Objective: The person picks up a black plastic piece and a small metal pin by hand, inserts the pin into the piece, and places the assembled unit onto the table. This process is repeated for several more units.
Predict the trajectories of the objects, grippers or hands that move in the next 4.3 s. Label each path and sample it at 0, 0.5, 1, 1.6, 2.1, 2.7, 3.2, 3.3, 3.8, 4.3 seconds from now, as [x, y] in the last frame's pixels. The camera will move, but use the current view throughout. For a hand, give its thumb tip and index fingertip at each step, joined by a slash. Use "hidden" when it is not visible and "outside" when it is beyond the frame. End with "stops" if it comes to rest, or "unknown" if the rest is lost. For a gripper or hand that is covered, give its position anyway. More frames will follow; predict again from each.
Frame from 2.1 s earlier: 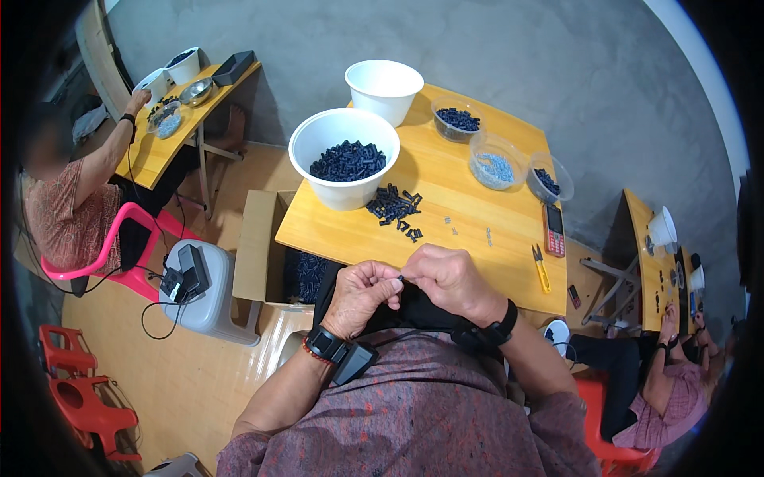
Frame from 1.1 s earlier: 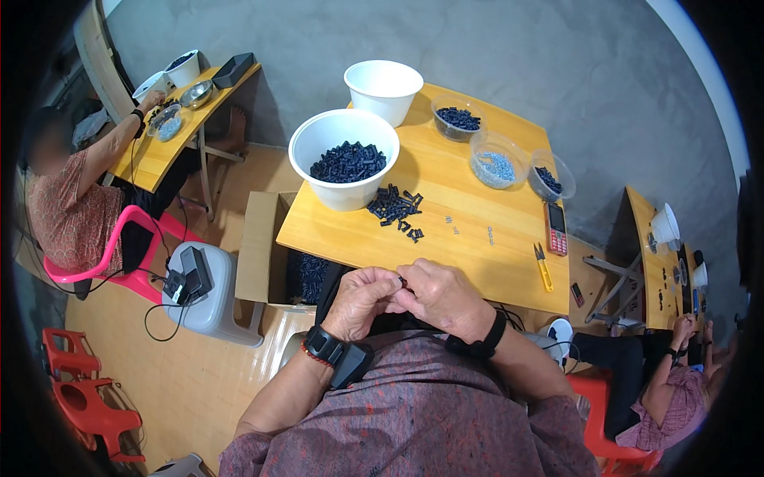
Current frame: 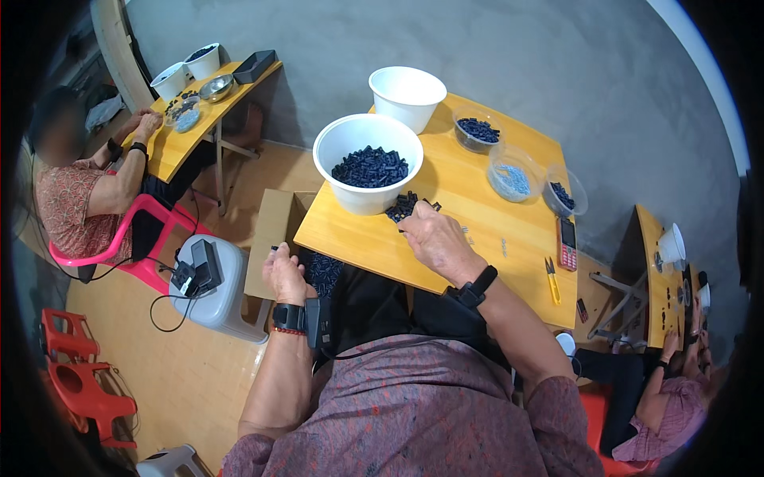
black plastic piece: hidden [409, 263] [408, 277] [404, 273] [411, 276] [415, 280] [417, 283] [415, 280] [415, 286] [407, 274]
small metal pin: [470, 242] [470, 242] hidden hidden [456, 267] [421, 278] [422, 282] [421, 281] hidden hidden
left hand: [283, 244]/[281, 247] [348, 244]/[345, 238] [406, 276]/[405, 272] [401, 273]/[403, 270] [408, 279]/[409, 273] [413, 282]/[414, 278] [417, 285]/[413, 284] [413, 282]/[410, 282] [414, 287]/[411, 286] [405, 276]/[402, 273]
right hand: [413, 230]/[410, 229] [419, 268]/[418, 262] [458, 256]/[455, 249] [479, 248]/[480, 246] [463, 267]/[460, 257] [427, 276]/[427, 268] [428, 285]/[424, 274] [426, 284]/[424, 271] [426, 289]/[425, 289] [446, 240]/[445, 234]

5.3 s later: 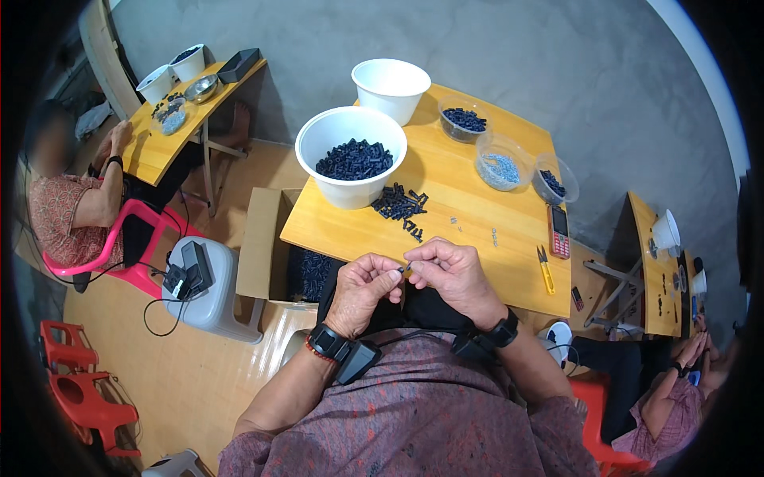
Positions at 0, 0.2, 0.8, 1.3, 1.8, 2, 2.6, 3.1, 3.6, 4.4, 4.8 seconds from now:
left hand: [397, 273]/[397, 270] [397, 274]/[399, 270] [399, 271]/[399, 269] [400, 274]/[398, 271] [394, 271]/[396, 271] [393, 272]/[397, 272] [395, 275]/[396, 274] [397, 275]/[401, 274] [400, 276]/[402, 278] [395, 275]/[396, 281] [340, 241]/[341, 244]
right hand: [416, 264]/[408, 259] [415, 263]/[408, 258] [412, 261]/[408, 257] [406, 265]/[402, 263] [406, 280]/[402, 260] [399, 281]/[400, 262] [402, 284]/[406, 273] [411, 274]/[403, 263] [412, 270]/[407, 267] [405, 285]/[417, 282] [411, 257]/[405, 239]

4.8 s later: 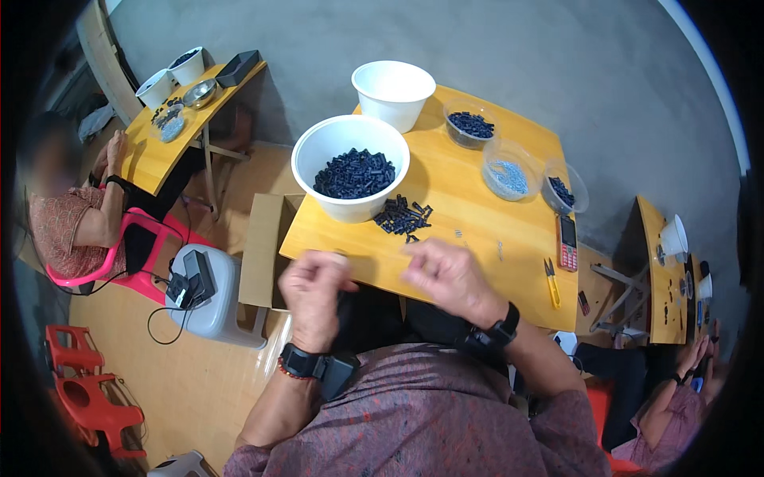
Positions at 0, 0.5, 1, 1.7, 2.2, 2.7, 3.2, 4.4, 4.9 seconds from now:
black plastic piece: hidden [421, 227] [435, 228] [417, 260] [408, 266] stops
left hand: [339, 260]/[340, 263] [273, 262]/[268, 260] [267, 261]/[251, 254] [406, 261]/[415, 269] [410, 272]/[403, 269] [409, 276]/[407, 272] [404, 274]/[404, 267] [403, 282]/[396, 274] [404, 281]/[396, 276]
right hand: [414, 275]/[407, 257] [429, 232]/[425, 224] [445, 229]/[440, 229] [433, 272]/[427, 258] [472, 254]/[474, 249] [442, 266]/[442, 261] [426, 275]/[427, 270] [430, 279]/[426, 271] [421, 274]/[419, 267]

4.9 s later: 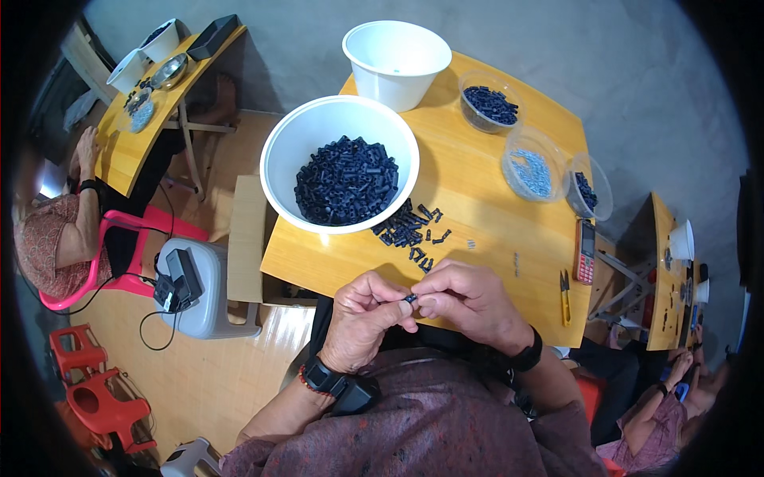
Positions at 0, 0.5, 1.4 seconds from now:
right hand: [426, 304]/[424, 294] [429, 307]/[424, 302] [444, 252]/[449, 249]

